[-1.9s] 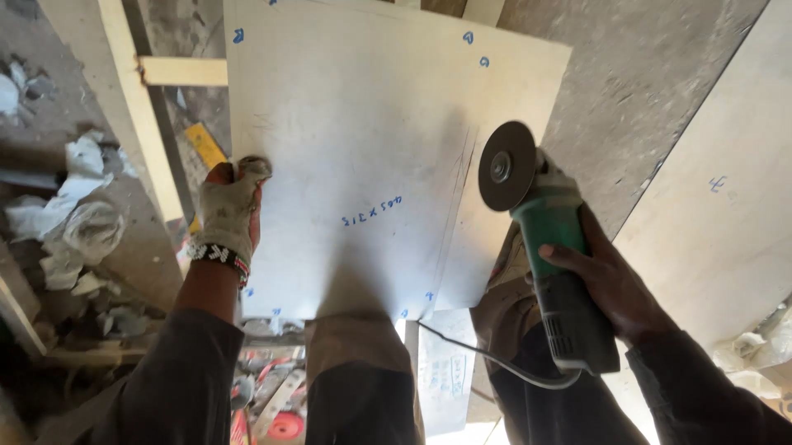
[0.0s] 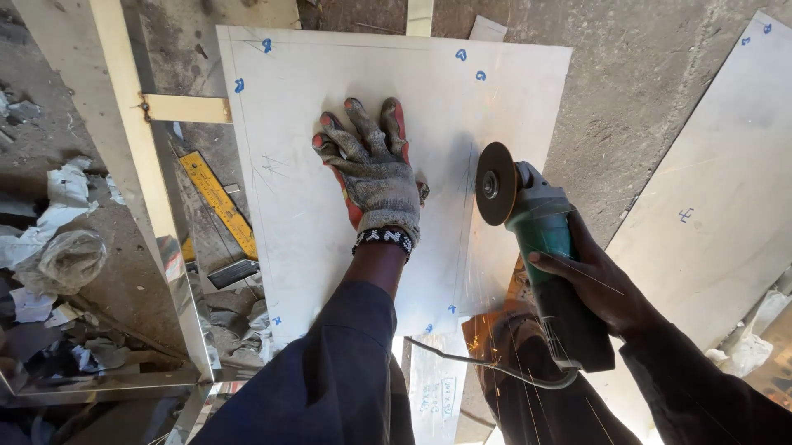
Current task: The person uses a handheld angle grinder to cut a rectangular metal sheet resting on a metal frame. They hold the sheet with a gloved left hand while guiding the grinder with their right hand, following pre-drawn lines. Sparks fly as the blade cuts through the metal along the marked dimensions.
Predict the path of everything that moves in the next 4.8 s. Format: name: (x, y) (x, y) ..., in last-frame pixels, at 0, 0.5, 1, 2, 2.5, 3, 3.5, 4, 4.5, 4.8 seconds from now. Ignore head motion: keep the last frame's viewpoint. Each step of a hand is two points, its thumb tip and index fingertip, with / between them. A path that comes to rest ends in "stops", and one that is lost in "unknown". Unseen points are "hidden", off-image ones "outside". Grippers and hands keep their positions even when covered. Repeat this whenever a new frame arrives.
green angle grinder: (544, 247) (545, 240) (544, 222) (547, 213) (544, 215) (549, 204) (547, 180) (551, 166) (557, 154) (555, 141)
left hand: (396, 172)/(382, 110) (353, 167)/(361, 118) (408, 160)/(384, 107) (393, 155)/(378, 108) (410, 178)/(386, 111) (325, 162)/(325, 124) (402, 164)/(381, 108) (391, 176)/(379, 108) (370, 153)/(377, 106) (400, 152)/(383, 106)
right hand: (519, 262)/(545, 203) (510, 251)/(532, 198) (534, 234)/(534, 183) (532, 223)/(538, 172) (515, 224)/(543, 168) (524, 210)/(545, 154) (509, 199)/(543, 133) (515, 177)/(541, 125) (547, 174)/(548, 112) (538, 155)/(550, 94)

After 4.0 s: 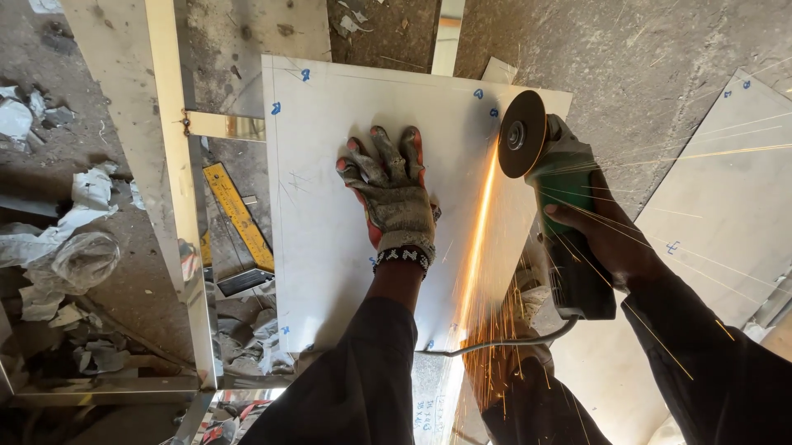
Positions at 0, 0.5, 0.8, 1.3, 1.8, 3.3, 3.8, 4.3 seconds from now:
green angle grinder: (566, 200) (568, 190) (569, 178) (568, 161) (565, 206) (566, 186) (563, 189) (561, 181)
metal sheet marked 465 x 315: (403, 205) (405, 204) (403, 203) (403, 204) (404, 205) (397, 203) (388, 203) (383, 202)
left hand: (412, 199)/(407, 137) (396, 177)/(406, 136) (423, 178)/(411, 135) (422, 178)/(408, 135) (423, 177)/(409, 136) (377, 178)/(372, 143) (427, 185)/(406, 137) (420, 176)/(406, 135)
right hand: (534, 209)/(556, 163) (559, 206)/(561, 152) (554, 190)/(565, 137) (554, 174)/(564, 133) (549, 214)/(560, 161) (552, 201)/(560, 157) (549, 202)/(562, 157) (548, 195)/(560, 152)

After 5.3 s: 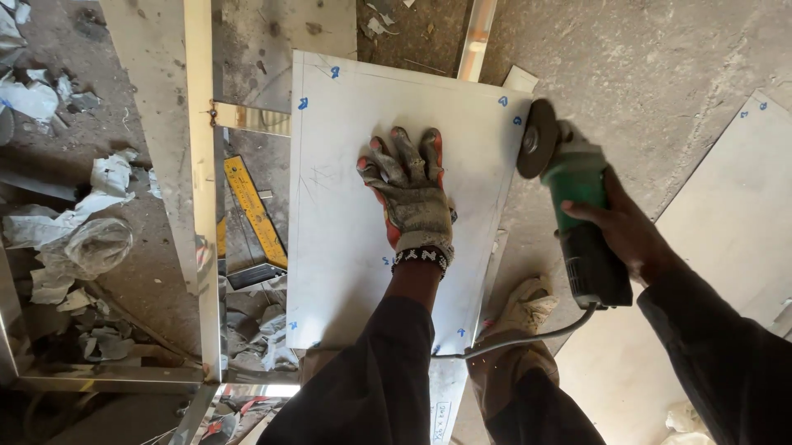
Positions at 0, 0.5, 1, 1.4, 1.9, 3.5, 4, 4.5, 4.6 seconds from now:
green angle grinder: (578, 200) (587, 200) (600, 182) (586, 203) (604, 211) (598, 337) (559, 345) (535, 347) (534, 347)
metal sheet marked 465 x 315: (397, 204) (398, 209) (402, 211) (403, 213) (404, 215) (337, 152) (317, 160) (308, 157) (307, 147)
left hand: (429, 183)/(431, 140) (446, 188)/(429, 142) (448, 191)/(430, 141) (456, 201)/(434, 138) (429, 205)/(409, 152) (320, 250)/(321, 228) (358, 235)/(349, 235) (398, 240)/(390, 236) (388, 245)/(365, 232)
right hand: (568, 208)/(581, 162) (578, 209)/(588, 165) (593, 191)/(596, 143) (580, 208)/(580, 161) (603, 224)/(602, 182) (591, 349)/(600, 277) (544, 355)/(553, 291) (523, 359)/(527, 298) (520, 360)/(524, 299)

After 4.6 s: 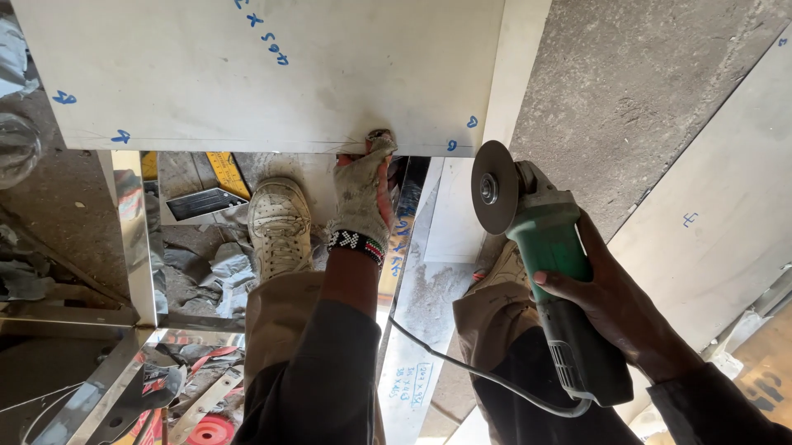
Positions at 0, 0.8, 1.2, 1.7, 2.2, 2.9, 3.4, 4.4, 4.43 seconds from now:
green angle grinder: (552, 262) (540, 260) (535, 263) (527, 261) (521, 263) (521, 262) (523, 261) (565, 297) (554, 300)
metal sheet marked 465 x 315: (269, 28) (268, 29) (273, 23) (273, 21) (274, 18) (271, 17) (270, 18) (414, 20) (412, 19)
left hand: (369, 168)/(342, 156) (345, 165)/(364, 150) (344, 162)/(371, 147) (344, 168)/(357, 154) (346, 164)/(375, 147) (345, 165)/(373, 148) (345, 169)/(371, 152) (318, 119)/(307, 107) (323, 130)/(315, 121)
right hand: (536, 275)/(540, 206) (526, 271)/(528, 211) (515, 270)/(519, 220) (508, 269)/(514, 216) (504, 269)/(513, 213) (504, 268)/(515, 210) (506, 267)/(516, 210) (560, 318)/(565, 220) (548, 322)/(554, 223)

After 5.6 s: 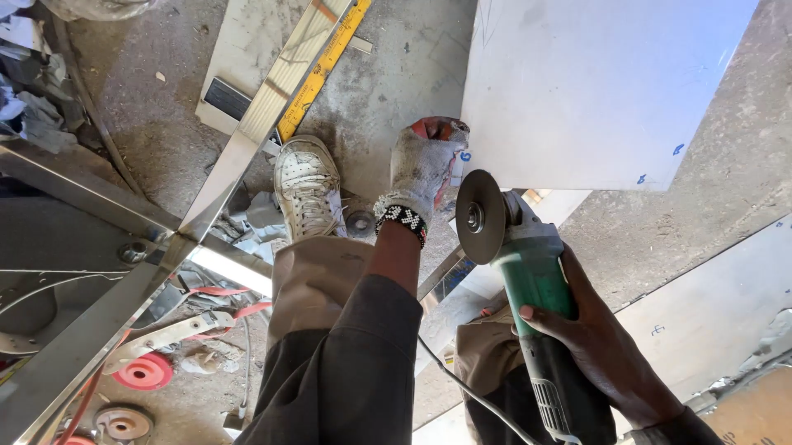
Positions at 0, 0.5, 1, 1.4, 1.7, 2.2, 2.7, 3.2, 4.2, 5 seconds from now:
green angle grinder: (536, 297) (532, 298) (529, 295) (523, 300) (527, 296) (518, 302) (521, 306) (556, 328) (647, 325) (638, 319)
metal sheet marked 465 x 315: (600, 62) (598, 63) (597, 56) (600, 46) (602, 45) (603, 49) (607, 53) (578, 36) (520, 58) (525, 54)
left hand: (462, 141)/(458, 130) (454, 151)/(439, 141) (456, 150)/(442, 144) (463, 151)/(456, 141) (455, 155)/(449, 139) (450, 153)/(431, 159) (461, 150)/(462, 140) (394, 106)/(408, 100) (511, 170)/(497, 166) (518, 169)/(505, 160)
right hand: (523, 306)/(532, 237) (520, 307)/(530, 239) (513, 306)/(525, 245) (508, 310)/(526, 252) (511, 306)/(535, 248) (506, 316)/(520, 259) (502, 319)/(520, 259) (548, 344)/(562, 265) (644, 332)/(645, 273) (633, 325)/(630, 281)

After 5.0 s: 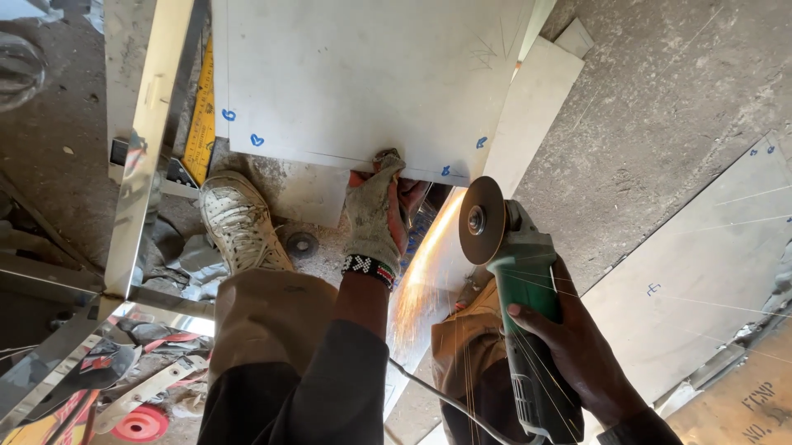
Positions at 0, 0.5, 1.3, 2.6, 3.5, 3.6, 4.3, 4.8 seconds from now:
green angle grinder: (526, 299) (523, 297) (515, 296) (431, 313) (414, 313) (411, 313) stops
metal sheet marked 465 x 315: (369, 52) (374, 42) (376, 43) (475, 42) (484, 39) (484, 38) (479, 32) (458, 33)
left hand: (402, 166)/(387, 159) (403, 164)/(386, 171) (398, 173)/(373, 160) (339, 131)/(333, 108) (351, 125)/(339, 99) (350, 124)/(341, 98) (351, 134)/(352, 126) (334, 130)/(337, 109)
right hand: (514, 307)/(521, 258) (507, 297)/(526, 248) (501, 303)/(519, 245) (412, 334)/(432, 252) (395, 330)/(425, 249) (393, 329)/(418, 250) (375, 328)/(408, 251) (388, 329)/(416, 253)

